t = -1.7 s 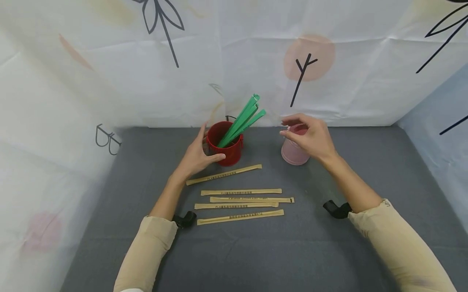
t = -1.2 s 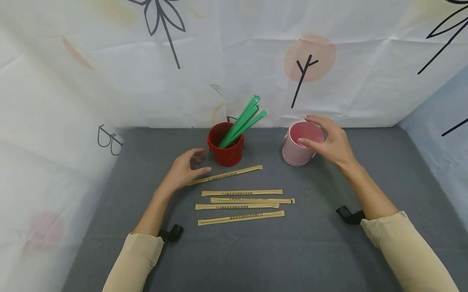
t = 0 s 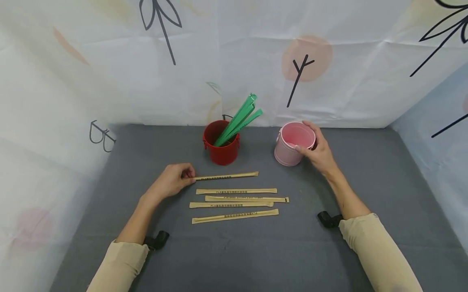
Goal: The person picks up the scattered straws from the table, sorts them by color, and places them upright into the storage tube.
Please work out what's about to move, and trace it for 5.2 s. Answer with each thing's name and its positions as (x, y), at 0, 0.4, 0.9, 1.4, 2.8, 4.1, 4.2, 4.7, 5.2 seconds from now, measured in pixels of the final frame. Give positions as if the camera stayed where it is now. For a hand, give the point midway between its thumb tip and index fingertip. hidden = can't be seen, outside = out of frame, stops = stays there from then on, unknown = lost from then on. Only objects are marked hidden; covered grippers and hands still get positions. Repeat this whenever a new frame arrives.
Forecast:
tan paper-wrapped straw: (220, 177) (217, 170) (215, 166) (221, 166) (257, 133) (280, 133) stops
left hand: (192, 180) (193, 176) (192, 170) (191, 163) (231, 128) (271, 123) (273, 123) (271, 125) (256, 144)

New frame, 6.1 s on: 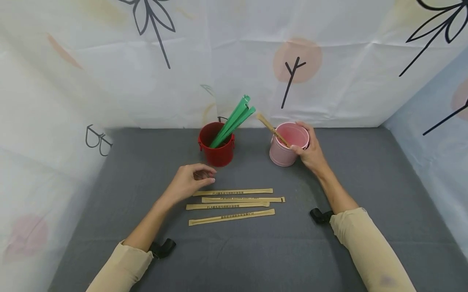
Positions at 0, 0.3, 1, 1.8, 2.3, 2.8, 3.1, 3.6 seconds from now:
tan paper-wrapped straw: (233, 192) (233, 192) (233, 192) (233, 192) (232, 176) (234, 162) (240, 146) (246, 138)
left hand: (213, 178) (203, 188) (206, 194) (206, 189) (204, 180) (200, 163) (205, 149) (214, 135)

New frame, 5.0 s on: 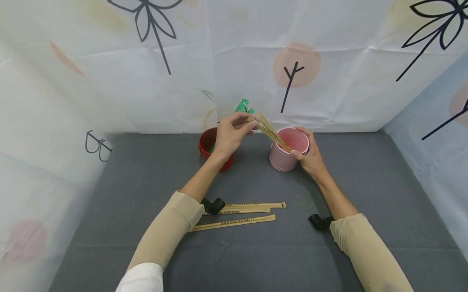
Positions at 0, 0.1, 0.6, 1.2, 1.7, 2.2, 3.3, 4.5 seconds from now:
tan paper-wrapped straw: (244, 206) (244, 206) (244, 206) (244, 206) (244, 206) (244, 206) (243, 205) (239, 190)
left hand: (256, 121) (258, 120) (261, 122) (244, 139) (232, 164) (225, 190) (221, 206) (219, 187)

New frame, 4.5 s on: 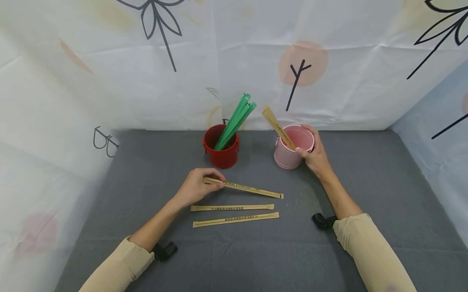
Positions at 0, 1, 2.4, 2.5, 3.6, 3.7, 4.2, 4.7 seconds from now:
tan paper-wrapped straw: (244, 188) (248, 158) (262, 133) (266, 134) (276, 132) stops
left hand: (224, 185) (224, 155) (241, 126) (245, 124) (266, 124) (264, 125) (249, 139) (235, 159)

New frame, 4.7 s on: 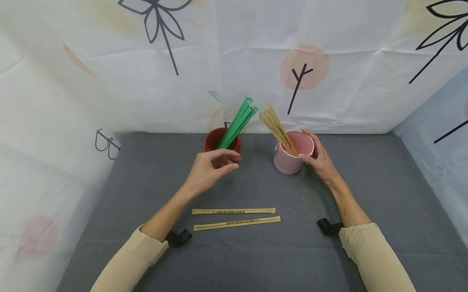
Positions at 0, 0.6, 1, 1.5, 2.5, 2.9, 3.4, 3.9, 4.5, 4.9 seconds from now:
tan paper-wrapped straw: (233, 211) (233, 211) (233, 211) (233, 211) (233, 210) (234, 202) (232, 191) (233, 182) (239, 156) (247, 143)
left hand: (237, 163) (224, 183) (218, 196) (215, 207) (214, 211) (214, 205) (210, 193) (209, 180) (211, 154) (221, 139)

